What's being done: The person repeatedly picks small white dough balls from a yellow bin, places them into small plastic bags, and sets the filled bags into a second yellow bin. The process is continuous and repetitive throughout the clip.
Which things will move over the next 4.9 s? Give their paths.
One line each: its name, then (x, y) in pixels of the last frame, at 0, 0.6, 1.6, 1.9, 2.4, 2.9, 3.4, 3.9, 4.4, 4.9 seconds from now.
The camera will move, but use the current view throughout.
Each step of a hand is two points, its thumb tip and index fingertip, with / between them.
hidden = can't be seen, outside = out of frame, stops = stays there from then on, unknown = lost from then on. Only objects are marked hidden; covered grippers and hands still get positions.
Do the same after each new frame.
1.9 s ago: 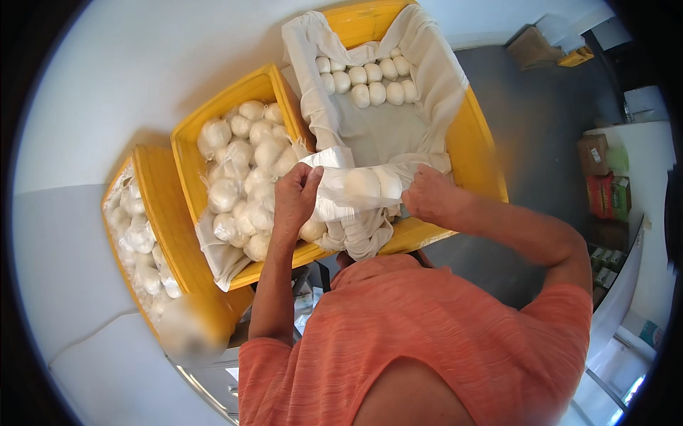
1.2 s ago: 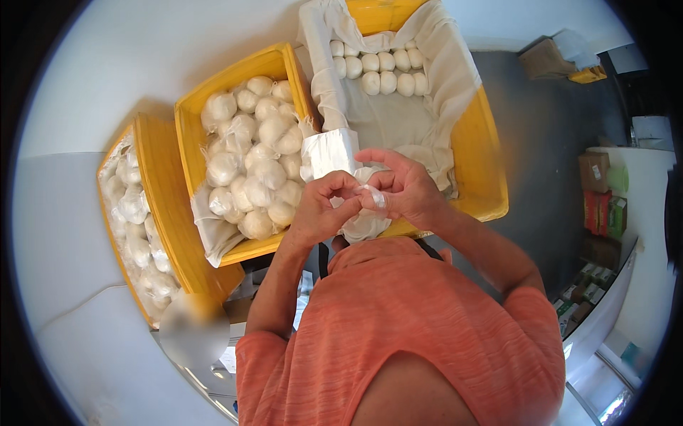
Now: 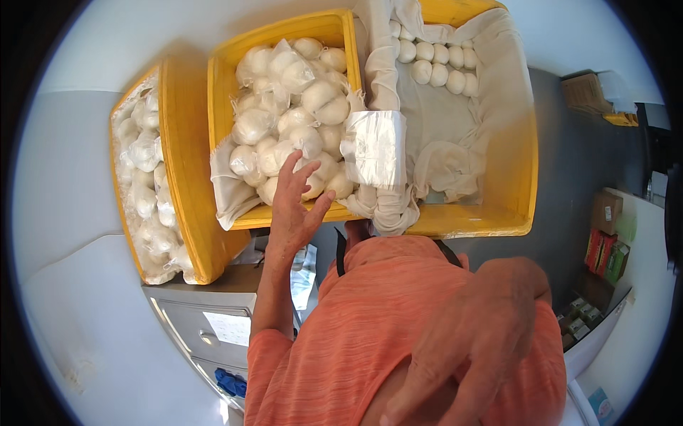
clear plastic bag: (377, 147) (381, 144) (332, 148) (406, 140) (422, 149) (422, 157) (414, 139) (425, 137) (426, 161) (418, 174)
pair of white buns: (463, 83) (463, 83) (463, 83) (463, 83) (463, 83) (460, 86) (474, 84) (454, 155) (435, 161) (417, 160)
left hand: (330, 194)/(319, 165) (377, 190)/(375, 171) (306, 157)/(287, 142) (386, 141)/(382, 144) (408, 124)/(405, 113) (415, 145)/(413, 136) (403, 118)/(400, 115) (434, 130)/(431, 127) (406, 142)/(407, 132) (433, 174)/(443, 122)
right hand: (483, 362)/(421, 365) (409, 150)/(417, 143) (368, 166)/(366, 162) (459, 121)/(463, 127) (464, 124)/(465, 122) (448, 92)/(462, 82) (476, 93)/(484, 82) (472, 169)/(461, 136) (476, 193)/(482, 189) (450, 176)/(443, 136)

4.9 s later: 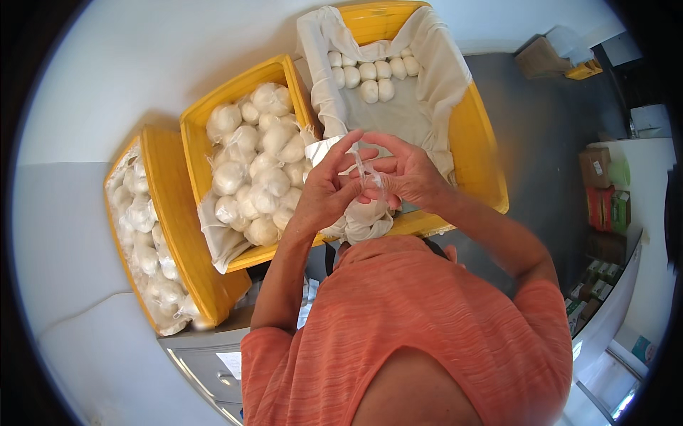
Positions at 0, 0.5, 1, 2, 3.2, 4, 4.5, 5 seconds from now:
clear plastic bag: (368, 186) (355, 184) (299, 196) (238, 151) stops
pair of white buns: (363, 175) (346, 179) (297, 201) (239, 154) stops
clear plastic bag: hidden hidden (308, 164) (349, 169) (207, 241) (267, 207) (380, 126) (379, 121)
left hand: (363, 181)/(360, 134) (328, 194)/(325, 162) (265, 211)/(241, 186) (338, 207)/(334, 190) (170, 260)/(177, 259) (251, 223)/(247, 220) (336, 145)/(327, 138) (354, 128)/(351, 122)
right hand: (369, 178)/(362, 146) (384, 188)/(365, 170) (316, 179)/(313, 162) (379, 169)/(373, 170) (262, 212)/(260, 209) (289, 216)/(296, 209) (409, 104)/(416, 107) (389, 108)/(392, 93)

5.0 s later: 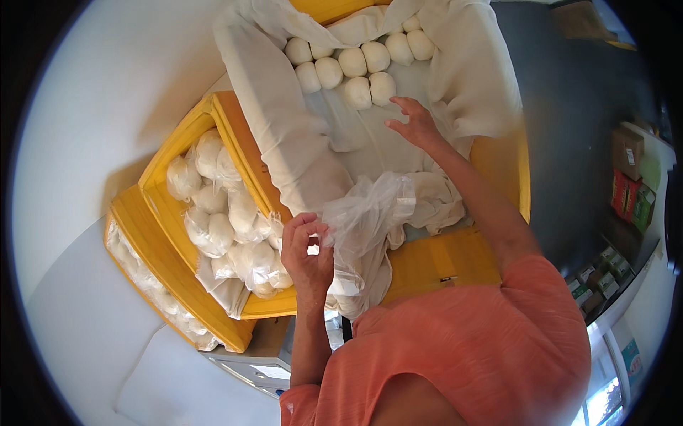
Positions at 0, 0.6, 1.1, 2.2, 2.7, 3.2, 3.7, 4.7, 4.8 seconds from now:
clear plastic bag: (365, 211) (356, 209) (349, 214) (368, 252) (426, 222) stops
white bun: (382, 88) (393, 106) (352, 214) (367, 250) (426, 224) stops
clear plastic bag: hidden hidden hidden hidden (317, 277) (315, 274) (241, 335) (335, 304) (369, 264)
left hand: (329, 229)/(322, 227) (312, 213)/(307, 213) (327, 244)/(326, 242) (325, 359)/(333, 354) (372, 320)/(375, 305) (325, 304)/(319, 282) (230, 339)/(233, 332) (309, 307)/(306, 309) (320, 285)/(306, 280)
right hand: (388, 124)/(392, 100) (398, 109)/(392, 88) (356, 225)/(357, 203) (405, 350)/(405, 329) outside (338, 287)/(337, 275) (308, 274)/(303, 263) (372, 271)/(384, 271) (407, 221)/(415, 221)

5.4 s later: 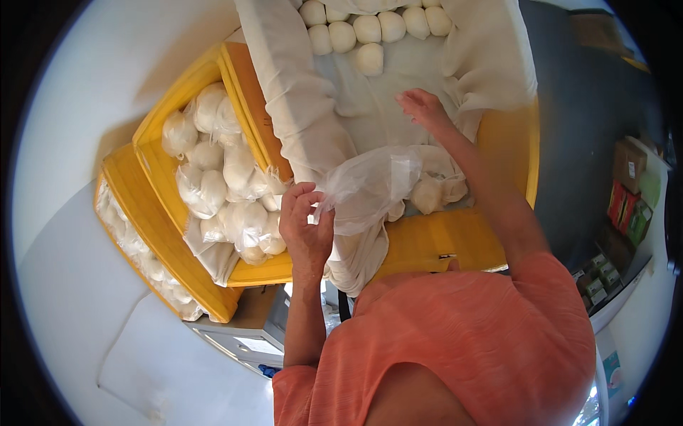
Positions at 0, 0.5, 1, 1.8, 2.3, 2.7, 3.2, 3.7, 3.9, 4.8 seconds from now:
clear plastic bag: (370, 186) (360, 183) (359, 203) (354, 354) (340, 365) (356, 313) hidden hidden hidden hidden
white bun: (369, 60) (380, 64) (361, 209) (352, 358) (353, 334) (354, 318) hidden hidden hidden hidden
clear plastic bag: hidden hidden hidden hidden hidden hidden (322, 196) (335, 198) (329, 208) (222, 290)
left hand: (329, 202)/(321, 197) (314, 191)/(307, 184) (340, 211)/(339, 205) (306, 323)/(324, 316) (342, 353)/(309, 317) (322, 304)/(318, 289) (357, 293)/(353, 275) (336, 246)/(329, 235) (333, 246)/(326, 235) (198, 330)/(197, 326)
right hand: (395, 96)/(405, 99) (382, 61)/(391, 61) (373, 193)/(350, 187) (386, 338)/(392, 345) (343, 368)/(341, 335) (441, 292)/(444, 277) (351, 201)/(353, 188) (363, 214)/(359, 211) (355, 230)/(358, 227) (299, 236)/(292, 230)

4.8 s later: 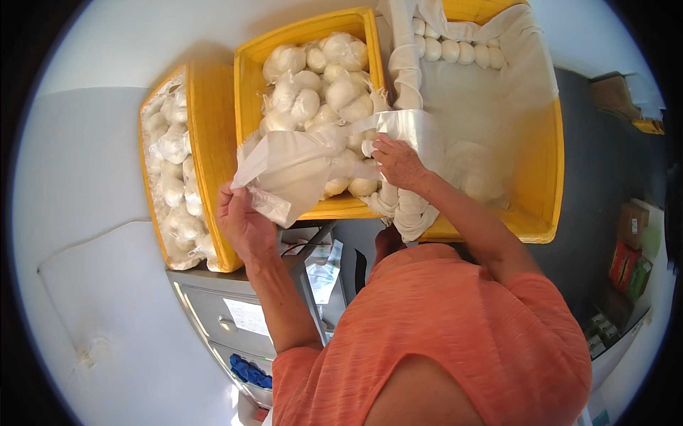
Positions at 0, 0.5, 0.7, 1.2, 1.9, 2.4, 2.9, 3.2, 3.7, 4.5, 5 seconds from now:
clear plastic bag: (288, 170) (279, 206) (333, 168) (454, 139) (429, 162) (425, 159) (430, 124) (409, 142) (451, 144) (445, 159) (430, 167)
pair of white buns: (458, 52) (458, 52) (458, 52) (458, 52) (454, 52) (437, 102) (466, 151) (420, 145) (459, 144) (448, 155) (431, 168)
left hand: (242, 189)/(244, 182) (227, 227)/(217, 217) (319, 191)/(311, 186) (443, 118)/(435, 98) (424, 128)/(418, 121) (419, 118)/(415, 115) (426, 105)/(423, 105) (414, 117)/(414, 128) (428, 126)/(447, 126) (435, 151)/(432, 163) (433, 216)/(432, 200)
right hand: (377, 163)/(373, 153) (318, 202)/(314, 197) (356, 189)/(358, 181) (480, 98)/(486, 102) (448, 58)/(442, 47) (442, 99)/(444, 85) (505, 131)/(477, 100) (442, 145)/(447, 134) (516, 166)/(522, 166) (535, 177)/(535, 170) (500, 280)/(498, 279)

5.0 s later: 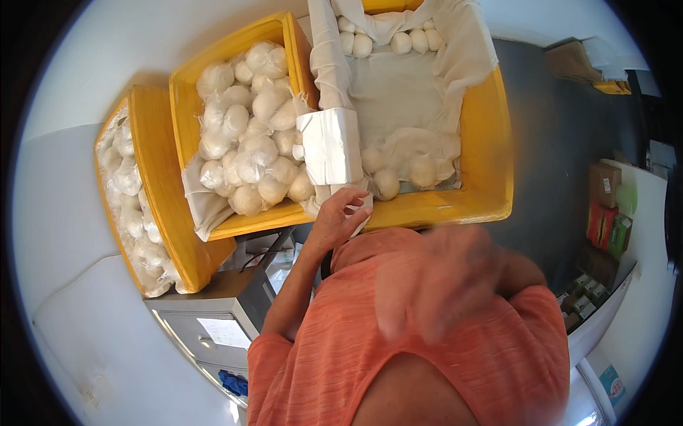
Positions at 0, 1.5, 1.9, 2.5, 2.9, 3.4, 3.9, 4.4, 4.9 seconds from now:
clear plastic bag: (331, 146) (231, 182) (249, 184) (391, 118) (408, 95) (417, 69) (379, 73) (368, 83) (376, 93)
pair of white buns: (410, 42) (410, 42) (410, 42) (410, 42) (410, 42) (410, 42) (410, 42) (393, 51) (376, 112)
left hand: (367, 212)/(364, 196) (180, 193)/(178, 176) (209, 195)/(207, 185) (380, 130)/(377, 136) (356, 113)/(357, 118) (399, 103)/(392, 87) (352, 128)/(350, 115) (325, 106)/(322, 103) (347, 114)/(349, 108)
right hand: (407, 286)/(404, 285) (309, 163)/(307, 160) (295, 172)/(282, 178) (378, 146)/(395, 145) (429, 105)/(435, 108) (411, 88)/(414, 87) (403, 63)/(398, 48) (405, 48)/(393, 55) (381, 120)/(371, 115)

